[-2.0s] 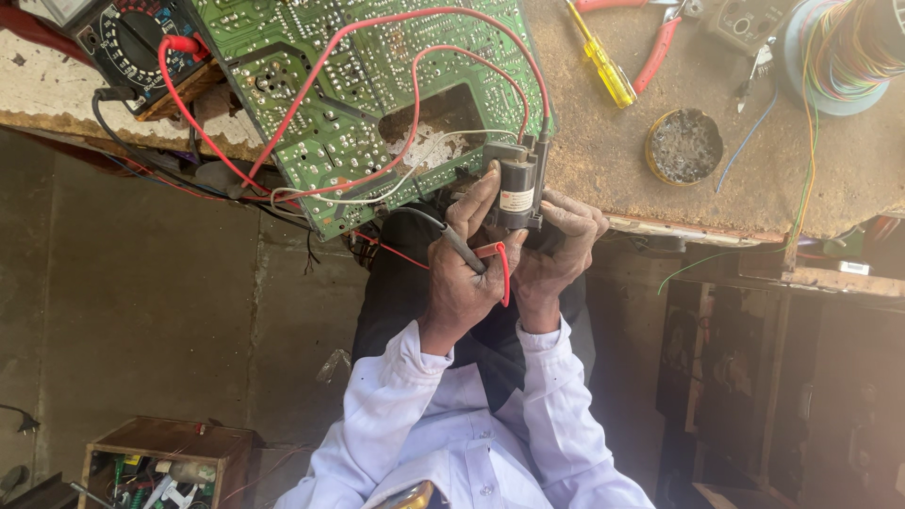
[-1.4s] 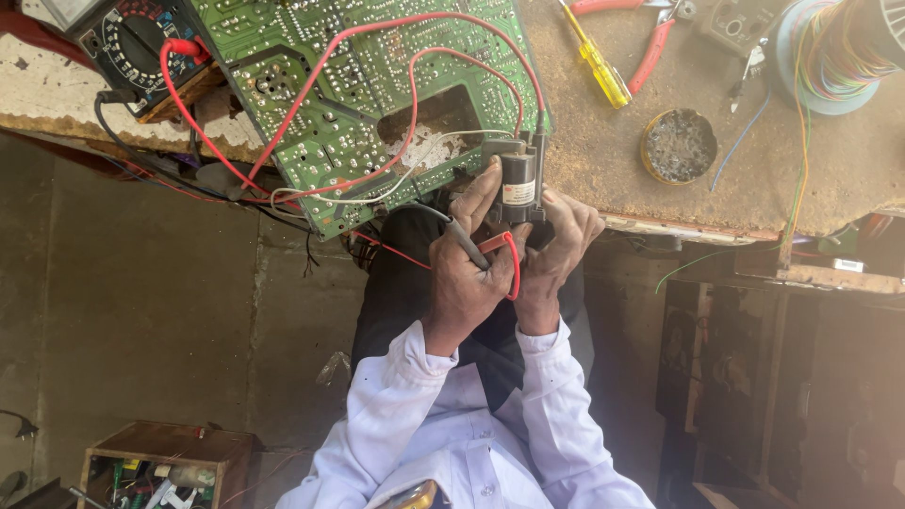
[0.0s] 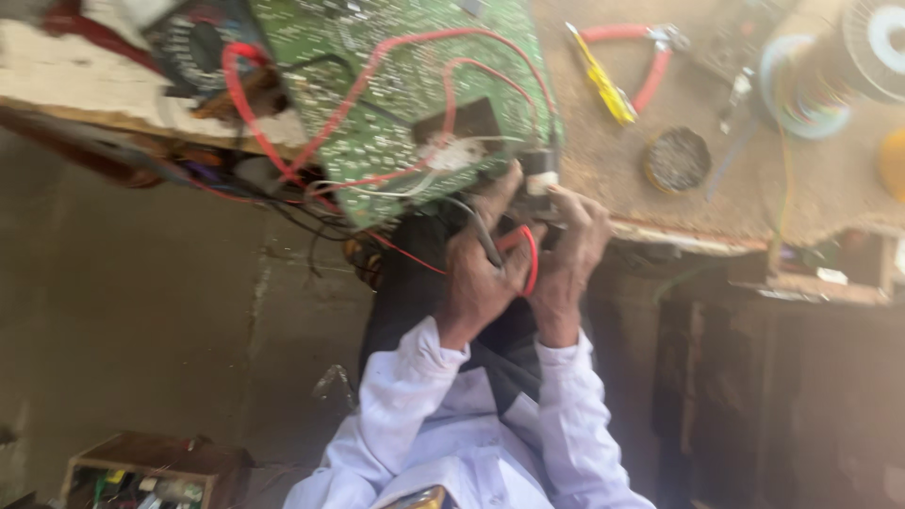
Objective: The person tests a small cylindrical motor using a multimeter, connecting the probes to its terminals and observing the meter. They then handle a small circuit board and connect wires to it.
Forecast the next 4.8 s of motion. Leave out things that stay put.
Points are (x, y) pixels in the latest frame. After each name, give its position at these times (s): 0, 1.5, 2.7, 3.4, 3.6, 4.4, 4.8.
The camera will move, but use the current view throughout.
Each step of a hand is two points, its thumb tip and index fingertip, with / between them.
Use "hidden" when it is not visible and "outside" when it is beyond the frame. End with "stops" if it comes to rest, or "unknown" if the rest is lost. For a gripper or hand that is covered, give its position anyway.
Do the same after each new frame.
black cylindrical motor with wires: (537, 181) (516, 177) (522, 197) (510, 177) (514, 183) (426, 330) (440, 370)
red and black multimeter probes: (495, 246) (417, 307) (420, 305) (427, 306) (432, 306) (436, 303) (438, 302)
left hand: (541, 236)/(512, 179) (442, 304)/(435, 294) (444, 306)/(422, 318) (445, 308)/(436, 298) (449, 305)/(438, 292) (461, 417)/(450, 385) (455, 400)/(422, 316)
right hand: (525, 219)/(555, 192) (501, 208)/(542, 185) (489, 207)/(545, 183) (491, 212)/(557, 172) (499, 217)/(568, 177) (443, 361)/(459, 288) (462, 393)/(462, 316)

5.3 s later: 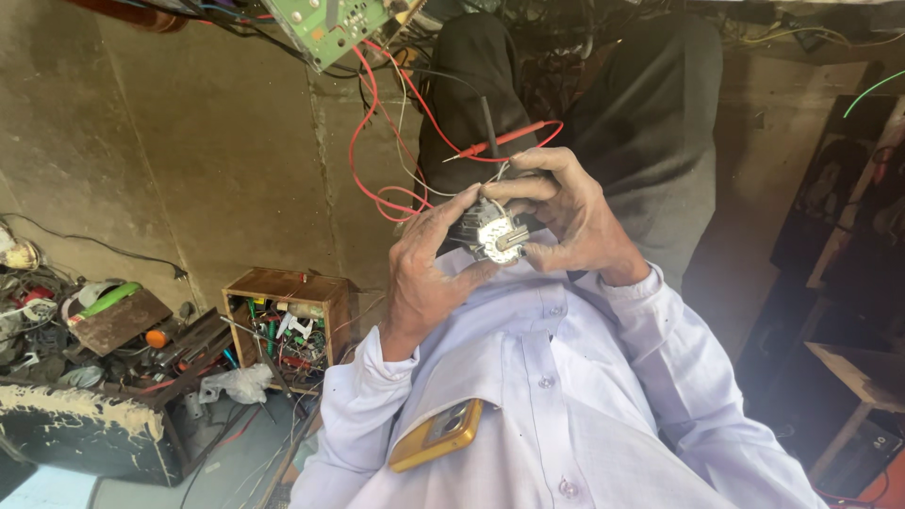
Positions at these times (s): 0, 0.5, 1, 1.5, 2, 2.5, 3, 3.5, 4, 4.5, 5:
black cylindrical motor with wires: (495, 233) (495, 235) (496, 233) (494, 234) (493, 235) (500, 225) (547, 212) (541, 227) stops
left hand: (504, 265)/(471, 189) (499, 258)/(472, 194) (506, 260)/(473, 189) (508, 256)/(473, 190) (511, 258)/(478, 188) (512, 253)/(481, 183) (534, 230)/(538, 176) (518, 227)/(514, 208) (520, 248)/(527, 210) (543, 270)/(547, 227) (527, 253)/(525, 229)
right hand: (521, 251)/(518, 163) (522, 253)/(509, 172) (522, 252)/(507, 173) (519, 250)/(508, 178) (522, 251)/(511, 183) (531, 245)/(518, 178) (530, 242)/(559, 174) (525, 249)/(553, 192) (524, 232)/(557, 177) (511, 242)/(572, 201) (509, 235)/(556, 187)

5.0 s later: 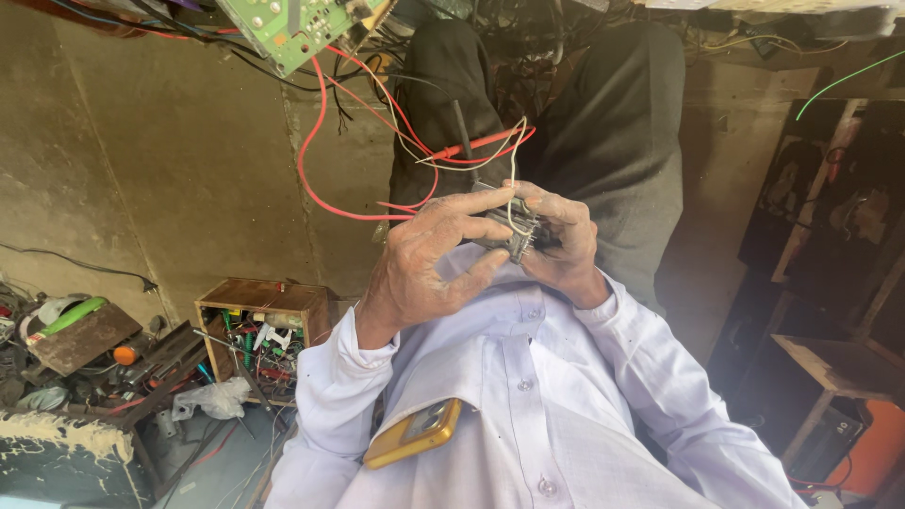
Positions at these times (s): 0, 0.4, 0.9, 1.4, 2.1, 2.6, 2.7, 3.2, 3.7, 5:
black cylindrical motor with wires: (515, 226) (504, 226) (500, 221) (513, 227) (508, 219) (505, 205) (508, 206) (552, 262) (541, 284) (430, 254)
left hand: (501, 256)/(498, 231) (493, 244)/(497, 221) (497, 228)/(491, 211) (522, 269)/(502, 189) (512, 249)/(489, 170) (494, 241)/(483, 164) (491, 241)/(481, 166) (434, 196)/(416, 178) (283, 157)/(345, 137) (290, 103)/(258, 46)
right hand: (483, 239)/(528, 189) (486, 236)/(522, 188) (491, 232)/(513, 183) (506, 248)/(530, 191) (488, 248)/(535, 196) (507, 231)/(534, 183) (516, 232)/(538, 179) (565, 286)/(562, 212) (595, 288)/(582, 275) (418, 290)/(411, 240)

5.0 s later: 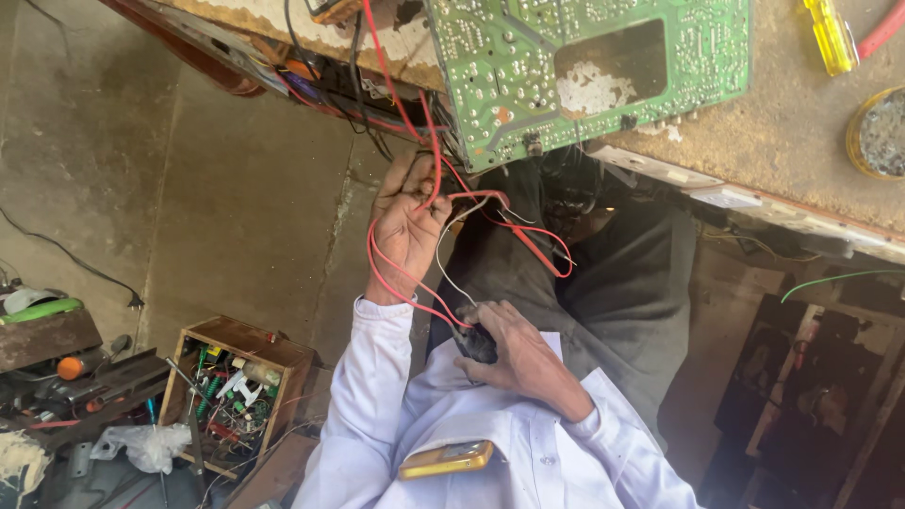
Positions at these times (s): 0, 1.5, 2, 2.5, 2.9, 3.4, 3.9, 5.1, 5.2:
black cylindrical motor with wires: (481, 339) (841, 346) hidden hidden hidden hidden hidden hidden hidden
small brown circuit board: hidden hidden hidden hidden (466, 202) (490, 207) (493, 202) stops
left hand: (419, 194)/(408, 150) (618, 343)/(624, 343) (603, 254)/(607, 204) (469, 149)/(490, 122) (484, 236)/(434, 180) (510, 246)/(447, 175) (513, 227)/(493, 183) (529, 229)/(502, 181) (528, 229)/(501, 182)
right hand: (461, 369)/(468, 323) (890, 354)/outside unknown

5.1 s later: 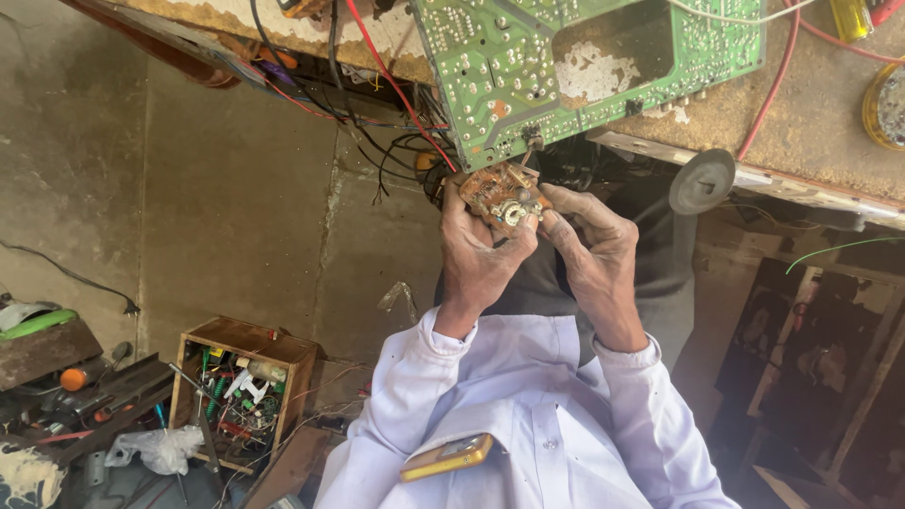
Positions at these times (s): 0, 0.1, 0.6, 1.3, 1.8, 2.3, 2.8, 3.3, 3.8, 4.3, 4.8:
small brown circuit board: (503, 198) (502, 198) (488, 201) (476, 192) (493, 201) (522, 198) (535, 193) (534, 194) (539, 188) stops
thin pale wire: hidden hidden hidden outside outside outside outside (740, 218) (743, 230) (747, 240) (764, 227)
left hand: (535, 223)/(503, 174) (533, 222)/(502, 175) (501, 202)/(493, 173) (489, 202)/(482, 166) (507, 207)/(500, 180) (547, 207)/(537, 181) (565, 203)/(547, 169) (561, 201)/(546, 172) (542, 218)/(527, 154) (574, 213)/(536, 162) (566, 212)/(537, 164)
right hand: (544, 220)/(545, 190) (545, 220)/(544, 191) (727, 211)/(748, 179) outside outside outside (705, 307)/(715, 230) (625, 277)/(621, 223) (632, 268)/(601, 227) (602, 259)/(611, 223) (607, 222)/(612, 210)

